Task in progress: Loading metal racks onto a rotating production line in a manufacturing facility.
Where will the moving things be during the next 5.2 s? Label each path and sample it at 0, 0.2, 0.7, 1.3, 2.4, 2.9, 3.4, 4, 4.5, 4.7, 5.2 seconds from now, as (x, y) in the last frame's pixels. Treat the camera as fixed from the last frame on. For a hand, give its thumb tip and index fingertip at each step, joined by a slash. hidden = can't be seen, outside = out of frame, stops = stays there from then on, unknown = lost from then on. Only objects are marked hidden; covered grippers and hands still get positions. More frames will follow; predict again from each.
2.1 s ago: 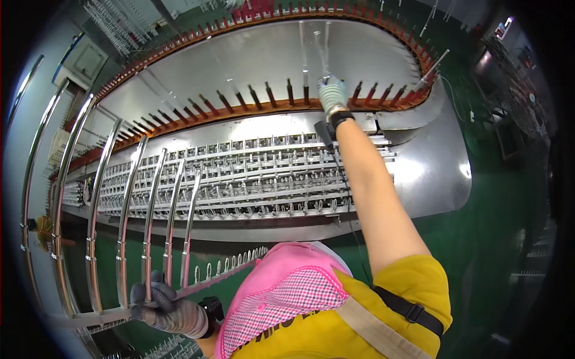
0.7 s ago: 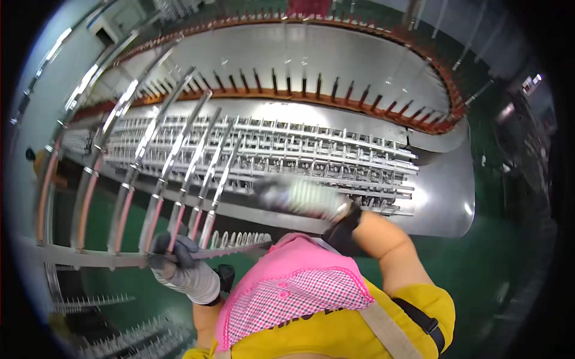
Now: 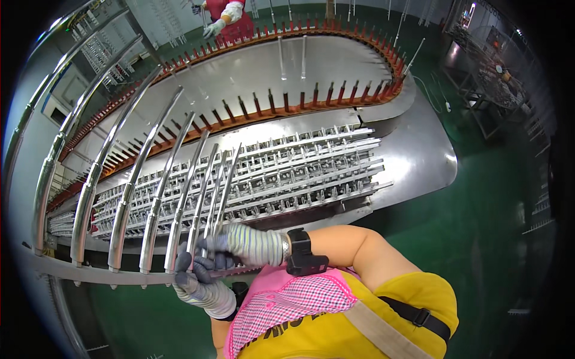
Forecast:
long metal rack with loop prongs: (180, 277) (188, 281) (200, 276) (204, 275) (171, 290) (119, 305) (112, 296) (146, 294) (154, 283) (154, 277) (156, 265)
pair of chrome tubes: (222, 196) (319, 114) (352, 76) (384, 100) (234, 70) (234, 70) (234, 70) (234, 70) (234, 70) hidden hidden
pair of chrome tubes: (192, 196) (198, 198) (193, 196) (188, 194) (180, 221) (176, 248) (178, 229) (364, 111) (358, 72) (365, 80) (373, 71)
pair of chrome tubes: (148, 180) (153, 185) (142, 181) (135, 179) (144, 212) (156, 242) (139, 227) (168, 226) (165, 221) (165, 219) (170, 208)
pair of chrome tubes: hidden hidden hidden hidden hidden (127, 230) (107, 216) (131, 219) (129, 217) (129, 212) (135, 202)
pair of chrome tubes: hidden hidden hidden hidden hidden (81, 214) (63, 200) (86, 203) (86, 202) (87, 198) (96, 184)
chrome tube: hidden hidden hidden hidden hidden (35, 185) (24, 177) (50, 164) (51, 175) (54, 171) (63, 159)
left hand: (175, 280)/(181, 255) (176, 282)/(181, 257) (180, 278)/(185, 257) (178, 278)/(199, 270) (177, 288)/(177, 270) (114, 302)/(112, 281) (105, 286)/(112, 270) (124, 285)/(124, 269) (132, 273)/(127, 263) (139, 268)/(133, 258) (137, 255)/(136, 247)
right hand: (208, 233)/(208, 246) (287, 141)/(283, 146) (344, 83)/(349, 85) (361, 106)/(360, 106) (214, 247)/(204, 246) (181, 290)/(188, 298) (170, 274)/(173, 284) (338, 126)/(338, 130) (352, 91)/(356, 93) (343, 101)/(348, 102) (356, 88)/(358, 92)

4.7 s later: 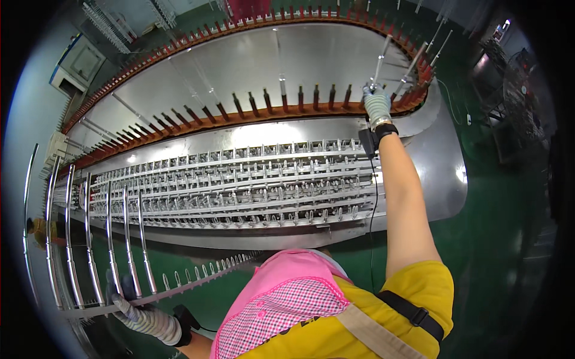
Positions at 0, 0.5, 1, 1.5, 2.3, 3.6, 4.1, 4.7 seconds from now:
long metal rack with loop prongs: (130, 303) (130, 292) (127, 312) (125, 312) (139, 303) (149, 291) (147, 293) (141, 285)
pair of chrome tubes: (395, 65) (408, 55) (368, 65) hidden hidden hidden hidden hidden
pair of chrome tubes: (136, 240) (140, 228) (127, 258) (138, 255) (352, 113) (450, 96) (398, 61) hidden
pair of chrome tubes: (99, 238) (108, 223) (74, 289) (82, 314) (106, 276) (133, 235) (123, 240) (127, 289)
pair of chrome tubes: (58, 233) (63, 218) (63, 262) (65, 246) (68, 226) (88, 226) (85, 231) (119, 219)
chrome tube: (25, 220) (29, 205) (30, 267) (23, 244) (29, 222) (53, 213) (49, 223) (78, 187)
left hand: (116, 298)/(111, 283) (111, 287)/(111, 273) (118, 313)/(116, 295) (121, 317)/(118, 289) (124, 308)/(121, 285) (132, 294)/(128, 277) (132, 295)/(128, 278) (148, 291)/(139, 271)
right hand: (365, 86)/(370, 88) (383, 73)/(384, 77) (354, 92)/(351, 93) (139, 285)/(137, 287) (308, 130)/(310, 134) (418, 82)/(417, 83) (374, 85)/(380, 87) (151, 274)/(148, 279)

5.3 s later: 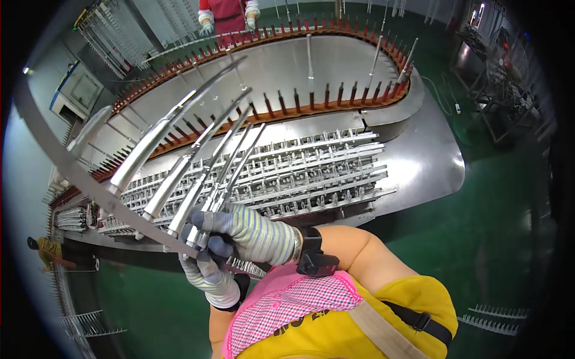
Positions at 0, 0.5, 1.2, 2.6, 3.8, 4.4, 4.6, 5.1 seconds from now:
long metal rack with loop prongs: (189, 250) (193, 260) (202, 268) (203, 242) (208, 257) (215, 245) stops
pair of chrome tubes: (229, 175) (380, 114) (348, 100) (358, 73) hidden hidden hidden hidden
pair of chrome tubes: (193, 162) (180, 180) (174, 189) (210, 170) (394, 70) (346, 102) (405, 91) (423, 61)
chrome tube: (166, 121) (148, 155) (141, 164) (187, 130) (168, 146) (179, 139) (173, 139) (169, 145)
left hand: (200, 254)/(188, 237) (199, 263)/(188, 242) (196, 262)/(188, 249) (218, 249)/(196, 236) (214, 256)/(201, 238) (221, 243)/(207, 226) (216, 242)/(202, 227) (214, 240)/(204, 231)
right hand: (200, 217)/(193, 228) (348, 117)/(347, 117) (343, 109)/(343, 103) (297, 142)/(285, 143) (363, 83)/(364, 84) (340, 108)/(338, 102) (382, 98)/(382, 97) (403, 72)/(407, 75)

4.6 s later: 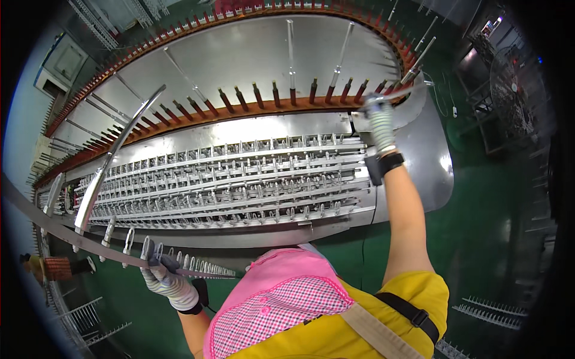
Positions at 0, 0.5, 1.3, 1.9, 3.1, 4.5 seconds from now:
long metal rack with loop prongs: (151, 264) (153, 267) (167, 248) (169, 261) (127, 325) outside
pair of chrome tubes: (397, 93) (427, 61) hidden hidden hidden hidden
chrome tube: (110, 157) (107, 162) (152, 157) (399, 130) hidden hidden
left hand: (151, 267)/(145, 244) (151, 263)/(146, 247) (178, 259)/(176, 242) (182, 267)/(172, 253) (123, 322)/(117, 306) outside
right hand: (367, 98)/(367, 95) (399, 69)/(403, 73) (146, 188)/(132, 185) (367, 113)/(358, 114) (351, 94)/(352, 94) outside

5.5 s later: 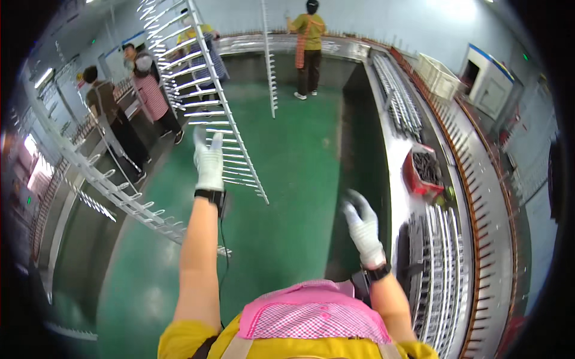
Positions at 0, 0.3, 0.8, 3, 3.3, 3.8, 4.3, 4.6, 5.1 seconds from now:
long metal rack with loop prongs: (225, 108) (212, 96) (219, 93) outside outside outside hidden hidden hidden
left hand: (220, 137)/(200, 126) (228, 93)/(207, 92) (213, 74)/(217, 80) unknown
right hand: (349, 205)/(351, 192) (352, 234)/(353, 227) (336, 222)/(339, 218) (402, 349)/(399, 347) outside unknown

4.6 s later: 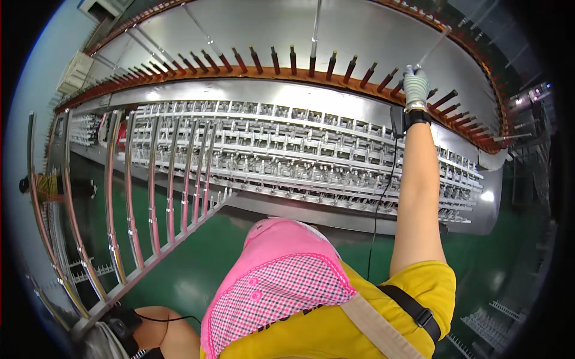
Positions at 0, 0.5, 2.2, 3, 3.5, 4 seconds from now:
long metal rack with loop prongs: (108, 301) (75, 297) (119, 289) (127, 276) (127, 279) (127, 283)
pair of chrome tubes: (203, 171) (195, 177) (278, 142) (352, 61) (474, 108) (413, 56)
right hand: (409, 65)/(410, 72) (284, 161)/(283, 154) (263, 174)/(253, 172) (348, 59)/(351, 59) (441, 88)/(438, 88) (394, 78)/(397, 81)

